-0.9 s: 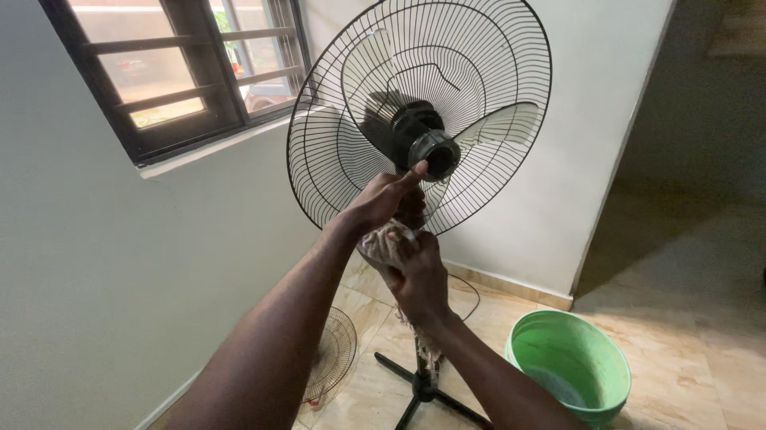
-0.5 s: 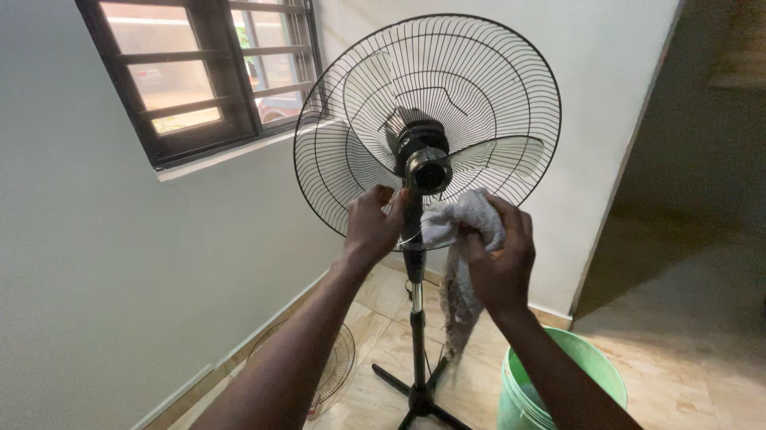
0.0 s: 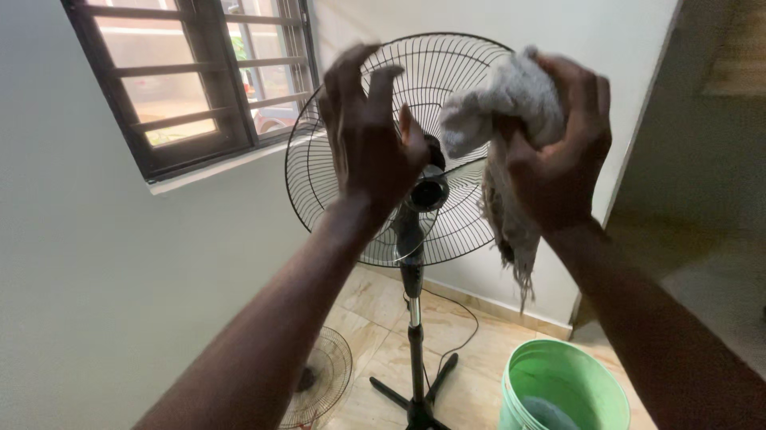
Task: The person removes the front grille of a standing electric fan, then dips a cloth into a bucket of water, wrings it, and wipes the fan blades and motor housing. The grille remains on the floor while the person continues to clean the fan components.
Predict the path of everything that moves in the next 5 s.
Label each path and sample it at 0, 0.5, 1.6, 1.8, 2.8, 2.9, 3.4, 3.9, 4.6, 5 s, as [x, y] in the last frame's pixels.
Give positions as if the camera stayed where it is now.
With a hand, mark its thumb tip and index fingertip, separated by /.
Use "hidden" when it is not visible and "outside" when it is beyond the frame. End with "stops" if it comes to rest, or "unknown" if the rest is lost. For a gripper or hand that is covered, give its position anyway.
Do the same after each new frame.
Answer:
grey cleaning cloth: [505, 131] [456, 77] [540, 173] [508, 159] [518, 183] [520, 180] [494, 220] [392, 206] [420, 228] [412, 204]
black standing fan: [425, 182] [440, 189] [419, 209] [416, 208] [414, 204] [411, 195] [420, 217] [408, 207] stops
left hand: [401, 111]/[395, 74] [424, 74]/[411, 52] [406, 158]/[397, 148] [404, 164]/[395, 154] [393, 163]/[376, 138] [385, 163]/[367, 143] [344, 220]/[351, 236] [358, 207]/[374, 246] [380, 199]/[397, 222] [380, 205]/[392, 222]
right hand: [504, 110]/[539, 64] [465, 72]/[465, 23] [540, 145]/[529, 130] [515, 139]/[508, 119] [530, 159]/[554, 138] [536, 161]/[563, 141] [509, 204]/[544, 191] [389, 230]/[425, 175] [411, 235]/[449, 205] [403, 218]/[446, 187]

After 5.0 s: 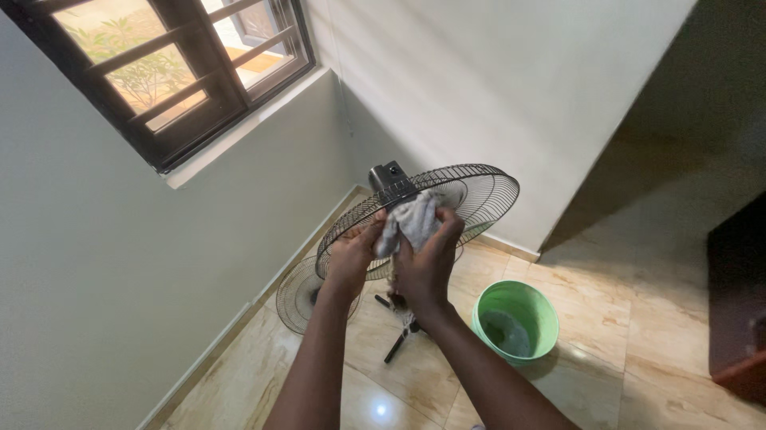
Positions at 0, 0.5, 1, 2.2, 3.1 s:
grey cleaning cloth: [409, 225] [417, 228] [418, 229] [416, 247] [462, 266]
left hand: [381, 217]/[392, 226] [388, 220]/[396, 234] [390, 218]/[397, 233] [378, 217]/[396, 226] [318, 262]/[358, 258]
right hand: [402, 235]/[439, 211] [404, 244]/[437, 223] [412, 235]/[442, 212] [415, 256]/[432, 228] [483, 251]/[498, 247]

